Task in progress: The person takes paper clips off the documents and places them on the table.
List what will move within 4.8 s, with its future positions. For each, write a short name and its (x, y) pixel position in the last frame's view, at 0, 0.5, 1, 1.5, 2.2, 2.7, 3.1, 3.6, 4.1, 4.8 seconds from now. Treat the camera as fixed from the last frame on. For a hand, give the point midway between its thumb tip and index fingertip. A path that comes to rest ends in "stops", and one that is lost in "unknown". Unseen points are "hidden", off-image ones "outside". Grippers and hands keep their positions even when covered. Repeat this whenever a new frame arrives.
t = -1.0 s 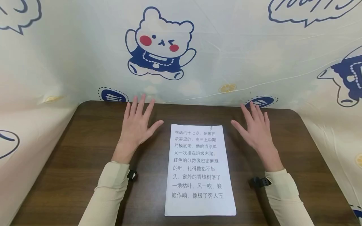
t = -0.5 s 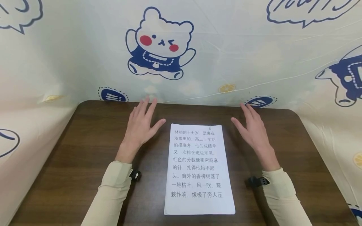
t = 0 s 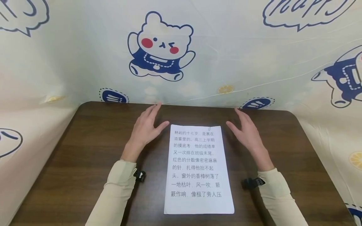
green paper clip: (209, 129) (209, 129) (209, 129) (209, 129) (209, 129) (209, 129) (209, 129) (209, 129) (209, 129) (218, 121)
left hand: (159, 113) (162, 116) (167, 119) (170, 123) (170, 125) (169, 124) (169, 122) (173, 121) stops
right hand: (227, 115) (221, 118) (215, 122) (211, 124) (210, 125) (213, 123) (216, 121) (220, 119) (221, 119) (213, 120)

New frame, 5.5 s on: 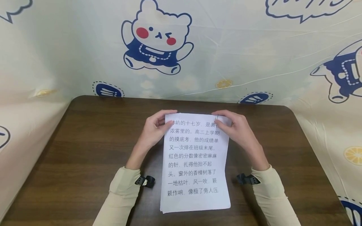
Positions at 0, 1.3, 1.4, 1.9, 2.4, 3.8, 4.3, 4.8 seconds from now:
green paper clip: (216, 117) (219, 114) (218, 114) (221, 112) (228, 110) (244, 134) (241, 139) (242, 140)
right hand: (209, 119) (213, 114) (213, 114) (217, 110) (224, 108) (239, 134) (237, 140) (238, 140)

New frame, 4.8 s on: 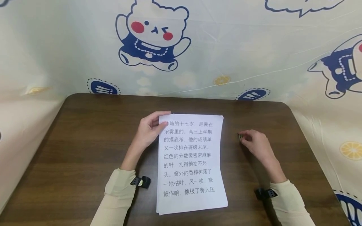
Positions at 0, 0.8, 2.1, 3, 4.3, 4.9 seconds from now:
right hand: (236, 137) (236, 137) (216, 106) (179, 113) (171, 116) (172, 115)

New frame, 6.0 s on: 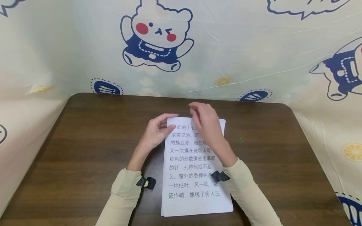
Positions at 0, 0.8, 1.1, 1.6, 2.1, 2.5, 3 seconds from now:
white paper clip: (191, 110) (232, 115) (234, 123) (235, 136) stops
right hand: (185, 107) (228, 113) (230, 123) (231, 136) stops

